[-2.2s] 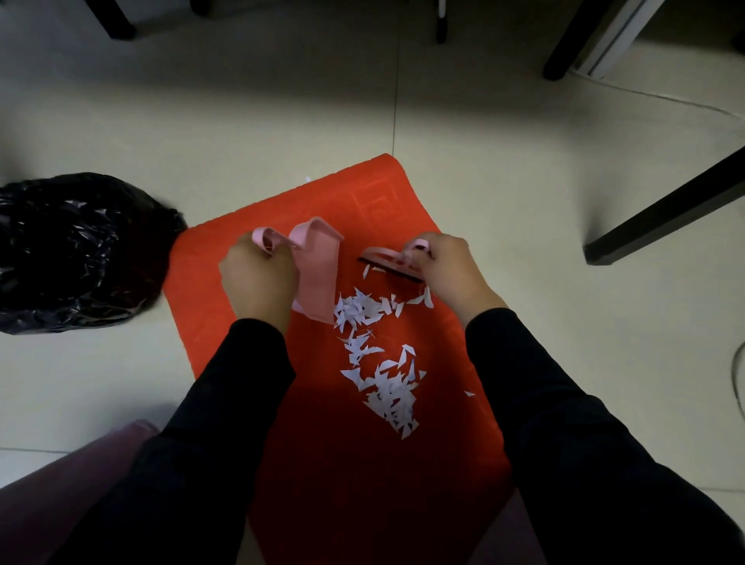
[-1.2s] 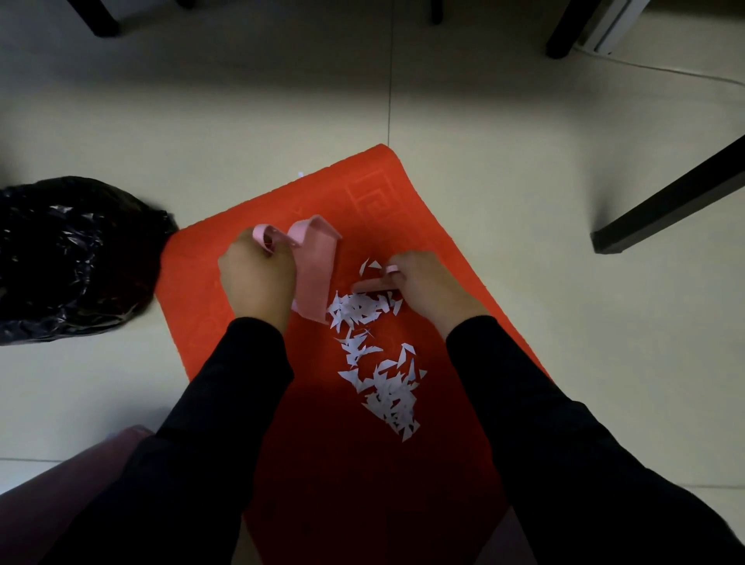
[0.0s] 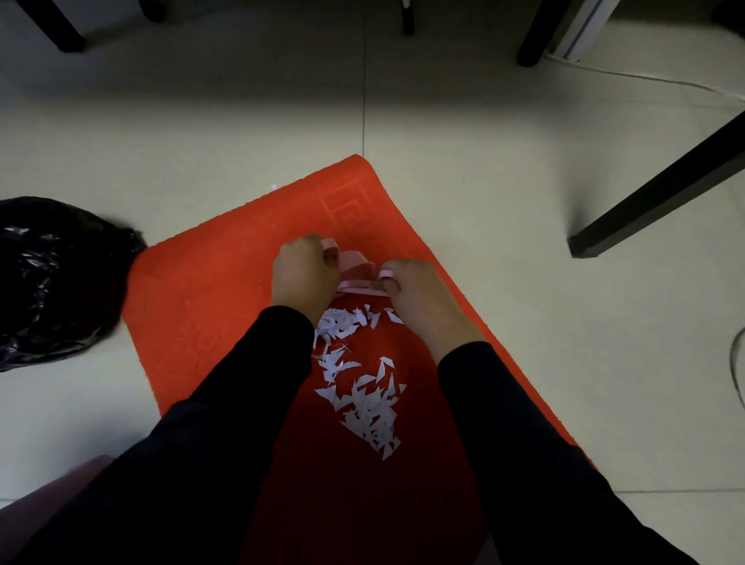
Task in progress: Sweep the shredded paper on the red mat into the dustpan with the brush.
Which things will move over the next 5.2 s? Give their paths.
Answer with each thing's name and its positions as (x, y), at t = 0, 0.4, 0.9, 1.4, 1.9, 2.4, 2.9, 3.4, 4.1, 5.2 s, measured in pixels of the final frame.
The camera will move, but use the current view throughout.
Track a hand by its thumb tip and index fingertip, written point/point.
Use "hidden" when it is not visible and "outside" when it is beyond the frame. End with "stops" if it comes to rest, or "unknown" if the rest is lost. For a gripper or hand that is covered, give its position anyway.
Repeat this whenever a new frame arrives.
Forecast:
pink dustpan: (350, 267) (315, 253) (295, 263) (278, 264) (271, 267) (254, 274) (226, 290) (193, 304) (190, 311) (212, 312)
small pink hand brush: (367, 287) (370, 261) (358, 280) (352, 264) (343, 267) (342, 287) (342, 290) (276, 299) (300, 322) (305, 317)
pile of white shredded paper: (359, 379) (357, 377) (354, 379) (349, 377) (348, 379) (343, 384) (340, 385) (326, 391) (325, 401) (327, 397)
left hand: (318, 249)/(324, 259) (271, 234)/(276, 239) (242, 246)/(251, 250) (226, 246)/(234, 248) (215, 246)/(223, 251) (192, 254)/(202, 257) (160, 268)/(174, 282) (117, 283)/(135, 297) (112, 288)/(129, 300) (148, 288)/(159, 304)
right hand: (385, 272)/(376, 280) (381, 253)/(384, 267) (372, 260)/(366, 265) (371, 236)/(369, 247) (349, 253)/(357, 264) (356, 264)/(350, 270) (359, 257)/(357, 265) (309, 267)/(295, 280) (321, 280)/(320, 300) (337, 284)/(331, 301)

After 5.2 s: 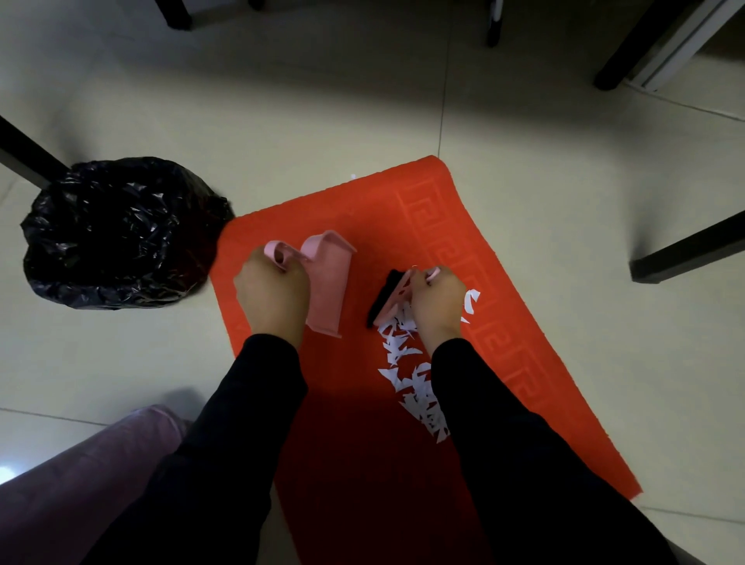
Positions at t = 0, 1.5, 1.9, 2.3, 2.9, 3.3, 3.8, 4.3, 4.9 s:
pink dustpan: (325, 281) (403, 296) (377, 277) (377, 279) (380, 269) (381, 273) (400, 276) (419, 289) (432, 294)
small pink hand brush: (392, 298) (454, 299) (459, 283) (427, 250) (440, 278) (433, 270) (438, 303) (474, 299) (505, 308)
pile of white shredded paper: (411, 373) (444, 379) (435, 369) (430, 364) (433, 364) (426, 363) (434, 372) stops
left hand: (276, 251)/(284, 267) (357, 257)/(378, 276) (328, 239)/(338, 260) (328, 246)/(341, 265) (334, 235)/(340, 249) (334, 241)/(340, 255) (349, 238)/(359, 256) (373, 253)/(389, 273) (390, 258)/(398, 276)
right hand: (423, 273)/(422, 287) (498, 280)/(489, 285) (490, 265)/(476, 272) (440, 249)/(432, 245) (458, 270)/(446, 270) (450, 273)/(440, 274) (466, 298)/(452, 299) (500, 290)/(485, 288) (517, 271)/(518, 296)

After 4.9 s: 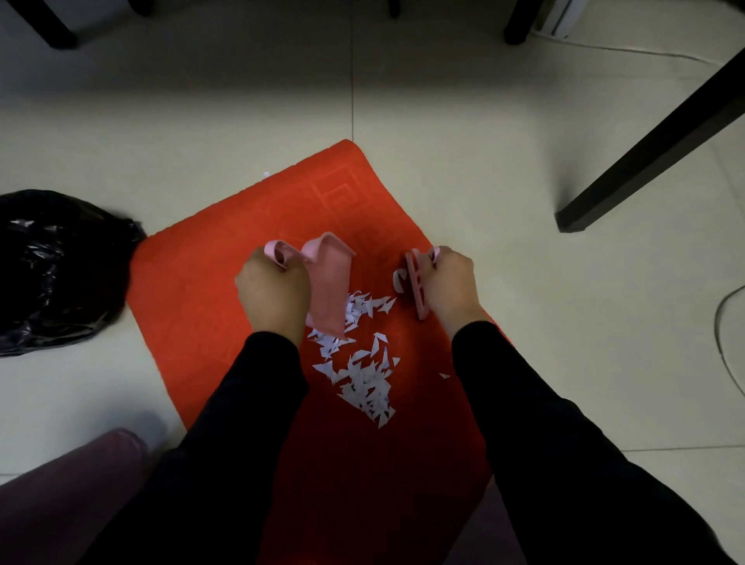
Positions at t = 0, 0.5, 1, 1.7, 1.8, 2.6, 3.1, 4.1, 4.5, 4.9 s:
pink dustpan: (327, 282) (321, 292) (316, 300) (311, 309) (312, 309) (341, 311) (339, 315) (296, 346) (289, 346) (280, 331)
small pink hand brush: (416, 283) (389, 314) (405, 311) (381, 321) (387, 318) (414, 321) (427, 323) (369, 356) (371, 355) (371, 321)
pile of white shredded paper: (359, 359) (360, 362) (359, 364) (357, 368) (357, 368) (364, 381) (364, 381) (351, 381) (344, 380) (342, 368)
left hand: (275, 253)/(286, 270) (266, 257)/(279, 277) (261, 266)/(273, 286) (257, 273)/(269, 296) (256, 272)/(268, 293) (291, 280)/(306, 295) (287, 283)/(303, 297) (232, 302)/(250, 325) (224, 306)/(242, 328) (215, 297)/(236, 316)
right hand: (420, 244)/(425, 268) (391, 283)/(397, 302) (422, 273)/(422, 298) (386, 287)/(392, 311) (395, 284)/(400, 307) (412, 284)/(420, 307) (444, 285)/(440, 305) (374, 323)/(384, 344) (374, 317)/(379, 344) (383, 294)/(387, 315)

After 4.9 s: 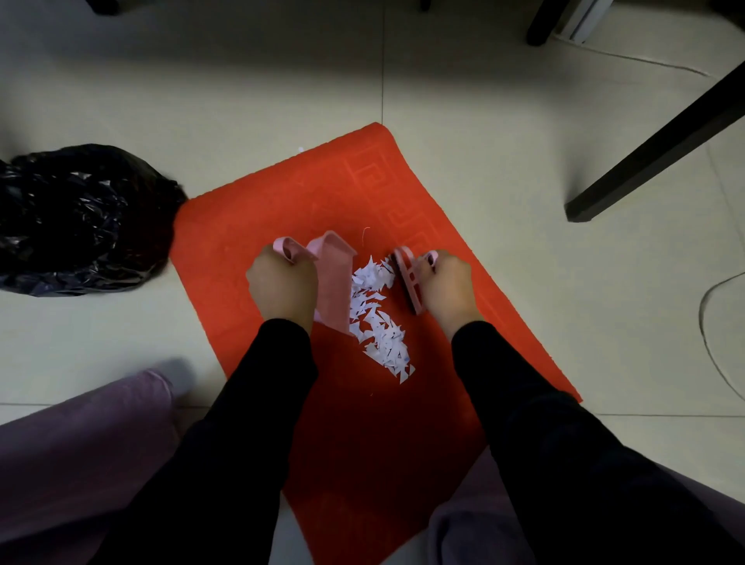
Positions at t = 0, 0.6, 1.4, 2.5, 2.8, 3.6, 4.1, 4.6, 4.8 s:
pink dustpan: (332, 280) (323, 284) (322, 282) (316, 269) (307, 268) (304, 277) (294, 270) (296, 271) (300, 260)
small pink hand brush: (407, 280) (383, 287) (396, 288) (393, 271) (368, 253) (379, 272) (371, 255) (380, 264) (385, 265)
left hand: (280, 245)/(294, 263) (272, 250)/(287, 268) (266, 246)/(282, 265) (265, 239)/(276, 256) (256, 240)/(268, 253) (247, 239)/(262, 258) (239, 235)/(252, 254) (238, 243)/(249, 257) (244, 232)/(258, 249)
right hand: (421, 255)/(421, 275) (387, 276)/(394, 290) (407, 259)/(406, 277) (403, 242)/(403, 254) (386, 240)/(384, 250) (392, 254)/(388, 262) (387, 255)/(384, 262) (391, 246)/(386, 251) (393, 239)/(392, 247)

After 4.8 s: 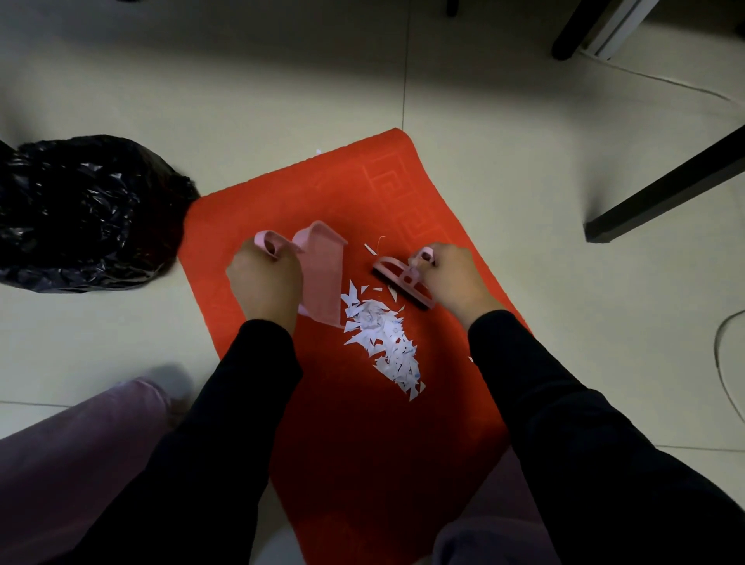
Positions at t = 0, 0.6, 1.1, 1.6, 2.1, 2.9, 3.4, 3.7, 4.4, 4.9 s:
pink dustpan: (319, 273) (346, 234) (359, 211) (385, 204) (373, 230) (368, 211) (390, 210) (374, 237) (379, 210) (354, 247)
small pink hand brush: (404, 281) (396, 226) (406, 246) (410, 251) (417, 256) (401, 240) (416, 240) (418, 243) (415, 231) (412, 219)
left hand: (263, 241)/(276, 258) (306, 205)/(317, 216) (329, 180)/(338, 191) (395, 189)/(377, 210) (362, 196)/(365, 214) (343, 186)/(350, 195) (406, 200)/(376, 212) (371, 209)/(369, 223) (375, 188)/(370, 200) (337, 204)/(345, 218)
right hand: (415, 255)/(412, 262) (406, 222)/(404, 234) (417, 226)/(412, 234) (420, 231)/(418, 241) (428, 231)/(424, 242) (414, 218)/(411, 228) (428, 218)/(428, 227) (429, 223)/(427, 232) (432, 217)/(428, 224) (424, 210)/(423, 226)

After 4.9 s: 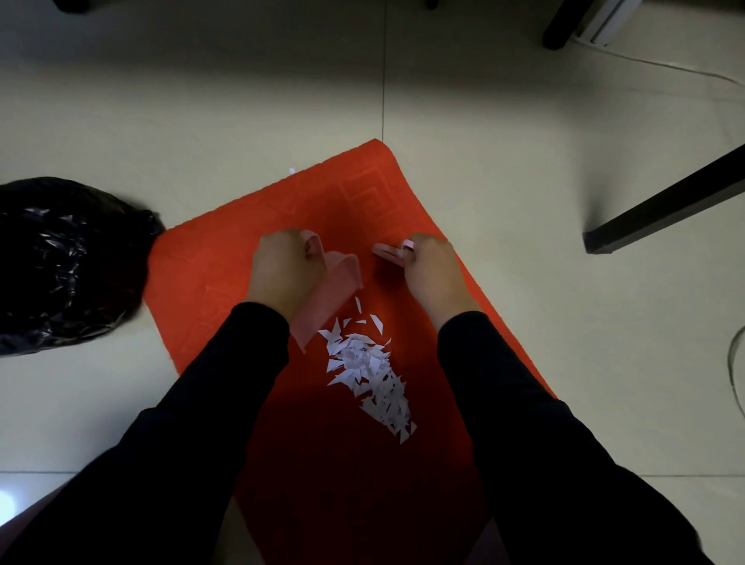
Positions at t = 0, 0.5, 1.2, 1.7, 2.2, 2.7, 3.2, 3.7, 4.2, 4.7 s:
pink dustpan: (326, 294) (303, 307) (285, 335) (292, 341) (284, 338) (277, 342) (281, 358) (278, 367) (289, 375) (302, 394)
small pink hand brush: (391, 254) (368, 296) (369, 308) (361, 321) (363, 312) (340, 327) (343, 327) (331, 332) (347, 340) (353, 351)
pile of white shredded paper: (369, 374) (369, 375) (367, 378) (369, 381) (363, 383) (364, 380) (361, 392) (364, 389) (364, 397) (367, 403)
left hand: (303, 248)/(314, 261) (265, 263)/(269, 281) (243, 299)/(252, 308) (271, 309)/(282, 327) (254, 306)/(262, 335) (248, 311)/(252, 340) (253, 324)/(258, 349) (252, 333)/(259, 357) (272, 340)/(272, 383) (279, 355)/(280, 397)
right hand: (404, 244)/(404, 260) (375, 283)/(376, 285) (380, 284)/(375, 291) (370, 308)/(372, 314) (374, 287)/(368, 293) (352, 319)/(347, 325) (355, 315)/(354, 318) (352, 329)/(345, 333) (351, 329)/(355, 331) (362, 346)/(363, 342)

